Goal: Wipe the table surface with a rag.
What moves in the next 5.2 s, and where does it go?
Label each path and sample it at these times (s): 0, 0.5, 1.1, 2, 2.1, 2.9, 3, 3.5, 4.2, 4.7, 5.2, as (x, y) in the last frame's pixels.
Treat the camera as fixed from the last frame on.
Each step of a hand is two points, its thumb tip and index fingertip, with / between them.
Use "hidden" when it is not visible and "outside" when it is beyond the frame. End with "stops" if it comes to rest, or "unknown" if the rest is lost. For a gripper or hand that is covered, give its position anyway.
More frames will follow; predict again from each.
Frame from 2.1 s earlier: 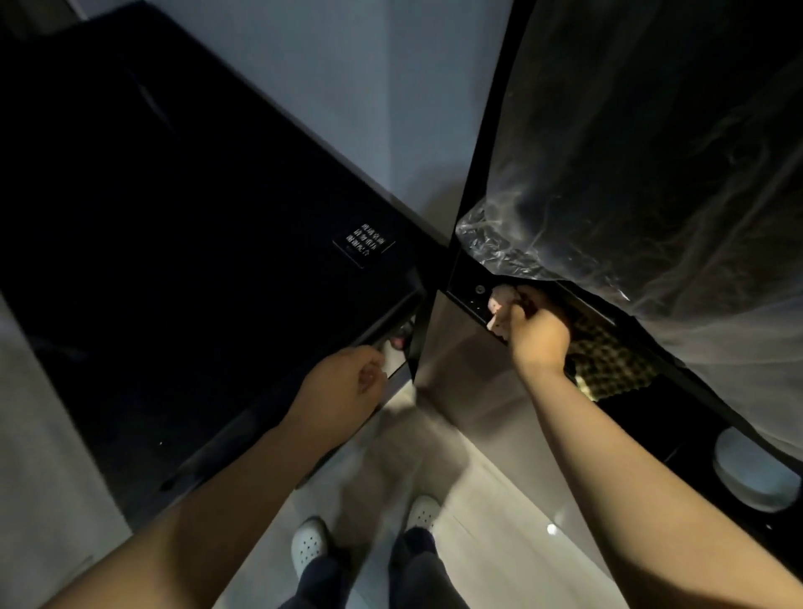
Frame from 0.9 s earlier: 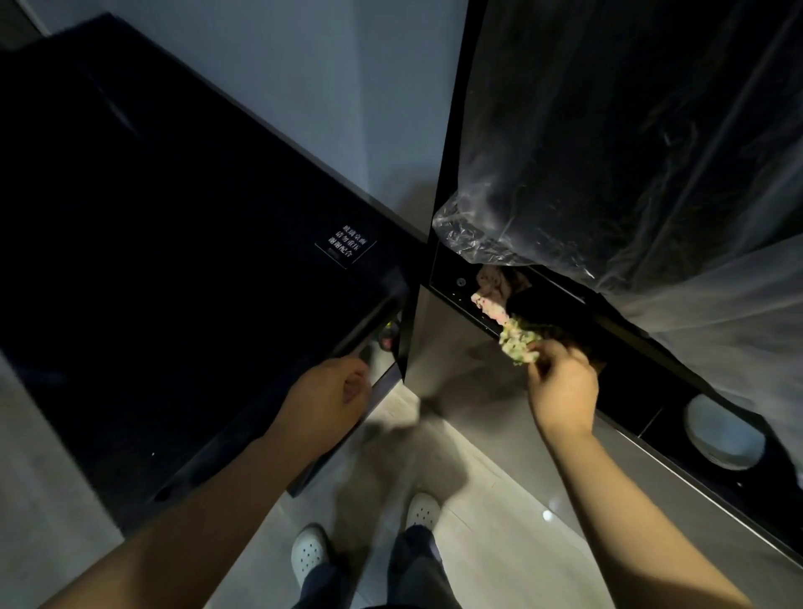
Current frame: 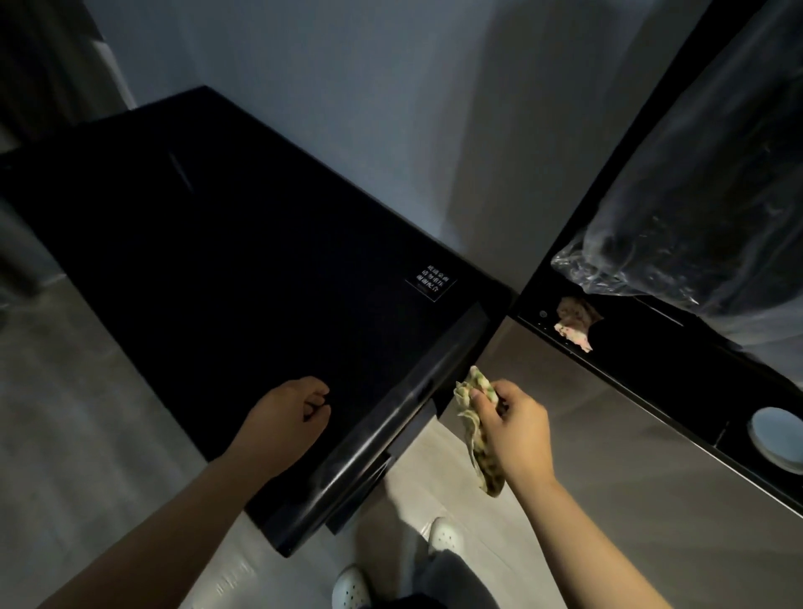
yellow-green checkered rag: (478, 424) (469, 348) (464, 300) (438, 320) (446, 307) (464, 304) (460, 305) (447, 322) (435, 333) (384, 387) (354, 413)
left hand: (329, 404)/(329, 385) (366, 344)/(358, 323) (386, 337)/(367, 299) (387, 339)/(368, 300) (386, 339)/(368, 299) (386, 345)/(368, 300) (386, 345)/(368, 300) (364, 345)/(359, 306) (326, 387)/(327, 332) stops
right hand: (477, 390)/(481, 409) (468, 331)/(467, 333) (449, 317)/(460, 304) (441, 345)/(437, 322) (455, 324)/(452, 307) (471, 317)/(476, 303) (464, 323)/(471, 303) (449, 334)/(456, 319) (424, 343)/(438, 331) (391, 398)/(394, 383) (367, 415)/(366, 405)

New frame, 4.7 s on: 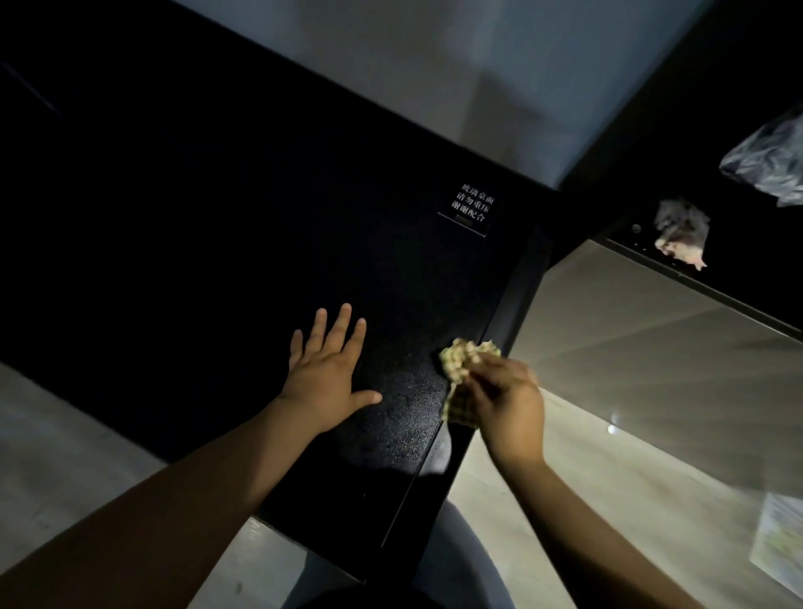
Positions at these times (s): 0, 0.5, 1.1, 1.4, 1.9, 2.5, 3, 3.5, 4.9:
yellow-green checkered rag: (463, 374) (436, 417) (422, 445) (439, 429) (359, 552) (365, 527) (424, 435) (510, 256) (468, 285)
left hand: (382, 390)/(360, 314) (380, 391)/(358, 319) (302, 487)/(263, 417) (283, 523)/(249, 440) (256, 525)/(244, 446) (252, 525)/(244, 447) (266, 481)/(253, 437) (381, 328)/(368, 289) (397, 316)/(381, 256)
right hand: (468, 381)/(466, 361) (445, 410)/(440, 398) (423, 464)/(422, 439) (446, 440)/(449, 415) (370, 580)/(361, 553) (373, 538)/(379, 504) (434, 427)/(445, 400) (521, 242)/(529, 227) (478, 282)/(475, 270)

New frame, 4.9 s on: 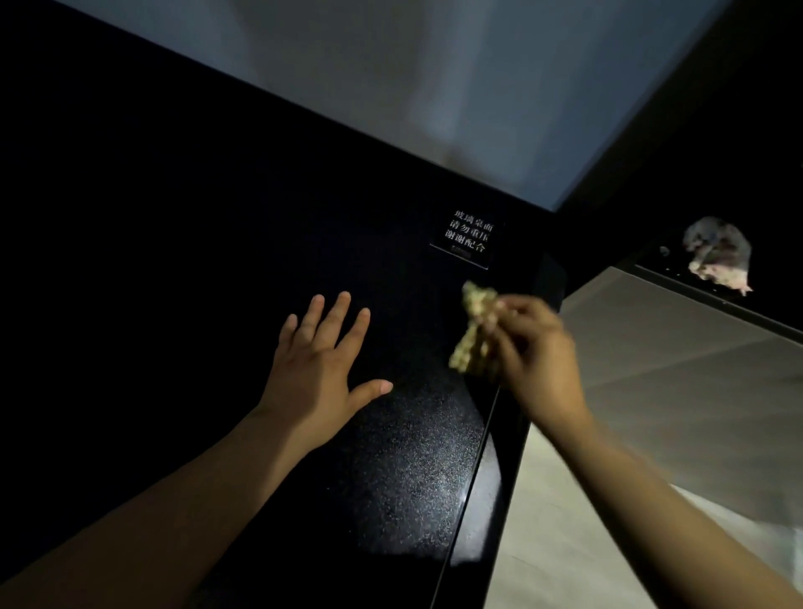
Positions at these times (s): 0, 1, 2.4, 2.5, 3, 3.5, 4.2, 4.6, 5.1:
yellow-green checkered rag: (476, 329) (431, 385) (367, 531) (360, 545) outside outside (462, 335) (490, 207) (443, 249)
left hand: (390, 378)/(365, 300) (362, 376)/(347, 312) (264, 509)/(246, 418) (266, 509)/(248, 418) (249, 540)/(236, 448) (212, 590)/(204, 489) (306, 397)/(297, 343) (353, 331)/(325, 301) (357, 338)/(329, 304)
right hand: (488, 325)/(482, 311) (433, 428)/(423, 379) (366, 586)/(355, 535) (364, 584)/(353, 539) outside outside (476, 306)/(478, 287) (489, 217)/(492, 206) (466, 259)/(445, 228)

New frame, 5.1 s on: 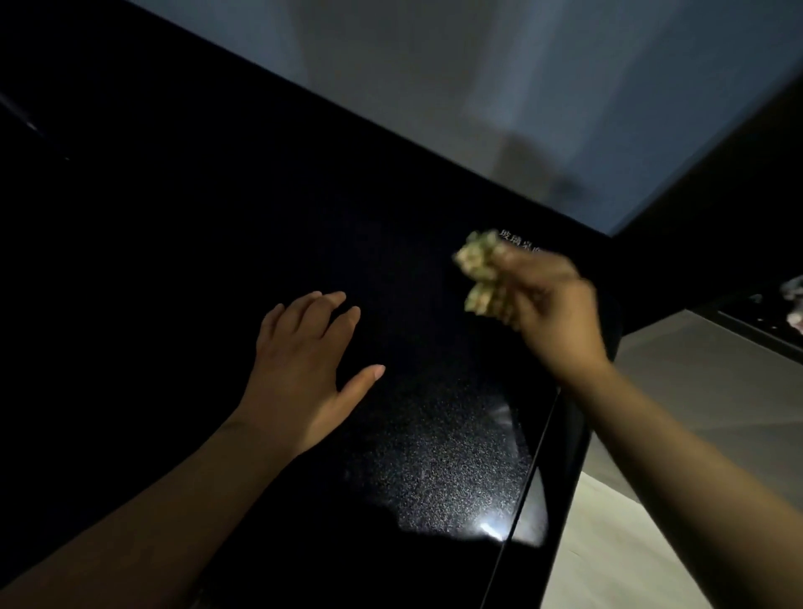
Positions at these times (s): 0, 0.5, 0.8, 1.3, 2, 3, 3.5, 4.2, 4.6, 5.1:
yellow-green checkered rag: (486, 274) (464, 254) (489, 264) (486, 330) (451, 374) outside outside (458, 429) (486, 248) (478, 205)
left hand: (381, 368)/(352, 324) (381, 368)/(353, 320) (382, 368)/(353, 315) (346, 406)/(334, 351) (274, 491)/(268, 416) outside/(91, 581) outside (210, 458)/(220, 380) (313, 297)/(303, 236) (304, 282)/(307, 225)
right hand: (513, 287)/(490, 250) (482, 296)/(457, 263) (491, 294)/(490, 260) (516, 370)/(499, 314) (458, 405)/(456, 353) outside outside (463, 399)/(464, 366) (497, 231)/(499, 216) (468, 225)/(479, 200)

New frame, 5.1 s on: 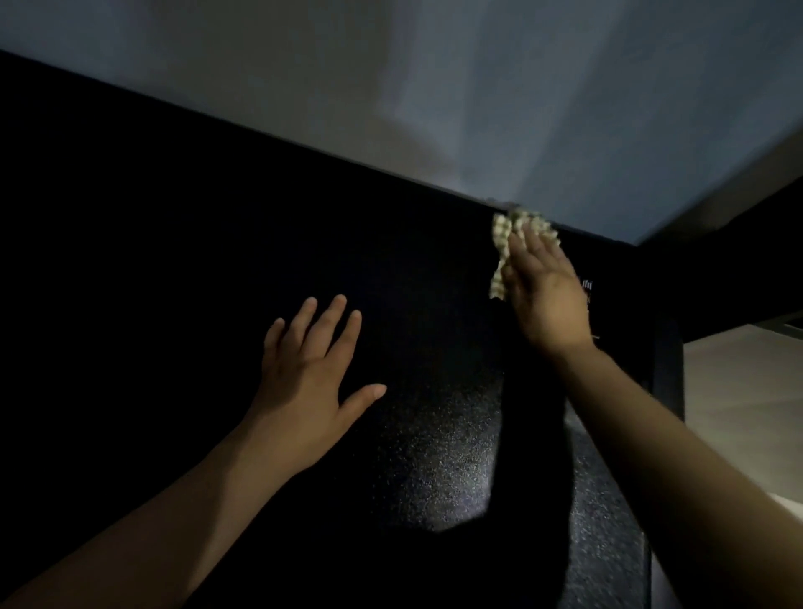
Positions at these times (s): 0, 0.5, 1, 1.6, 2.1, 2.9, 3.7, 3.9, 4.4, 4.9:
yellow-green checkered rag: (516, 245) (518, 240) (508, 269) (484, 330) (440, 460) (465, 421) (494, 426) (459, 464) outside outside
left hand: (381, 383)/(354, 308) (383, 380)/(355, 305) (384, 383)/(356, 304) (384, 379)/(355, 304) (376, 386)/(350, 314) (342, 451)/(326, 374) (278, 586)/(281, 489) outside/(266, 513) outside outside
right hand: (511, 268)/(514, 239) (505, 256)/(506, 225) (512, 295)/(508, 264) (484, 344)/(489, 307) (468, 482)/(438, 429) (486, 444)/(472, 400) (494, 457)/(498, 408) (443, 514)/(455, 454) outside outside

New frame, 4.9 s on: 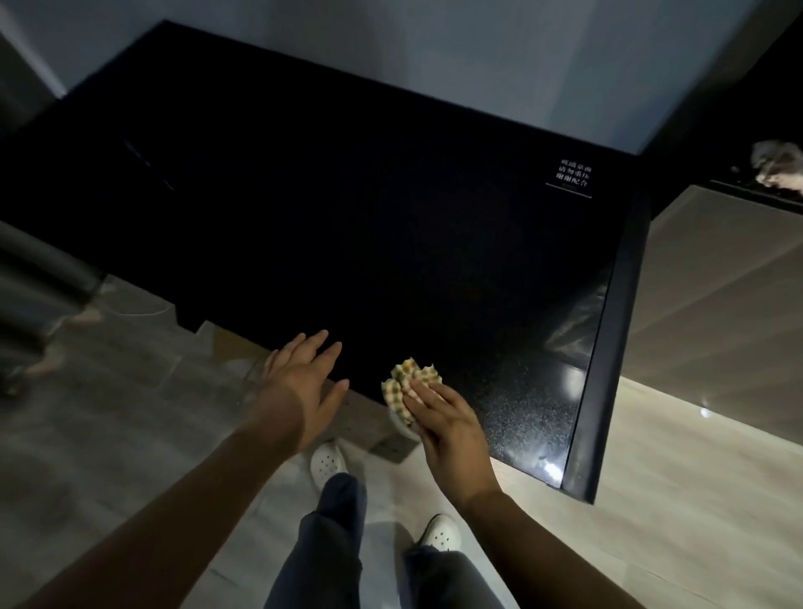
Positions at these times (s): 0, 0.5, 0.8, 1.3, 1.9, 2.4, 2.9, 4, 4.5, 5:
yellow-green checkered rag: (408, 385) (432, 301) (387, 321) (374, 365) (480, 254) (463, 222) (524, 191) (501, 157) (512, 128) (505, 111)
left hand: (349, 377)/(337, 339) (297, 342)/(301, 308) (269, 330)/(275, 300) (297, 312)/(309, 281) (376, 253)/(380, 229) (396, 229)/(400, 208) (401, 202)/(408, 182) (420, 197)/(420, 180) stops
right hand: (416, 424)/(402, 394) (437, 313)/(437, 286) (380, 348)/(384, 321) (390, 346)/(389, 326) (502, 228)/(496, 218) (455, 247)/(473, 219) (521, 204)/(531, 199) (502, 171)/(504, 168) (514, 135)/(520, 134) (509, 115)/(514, 117)

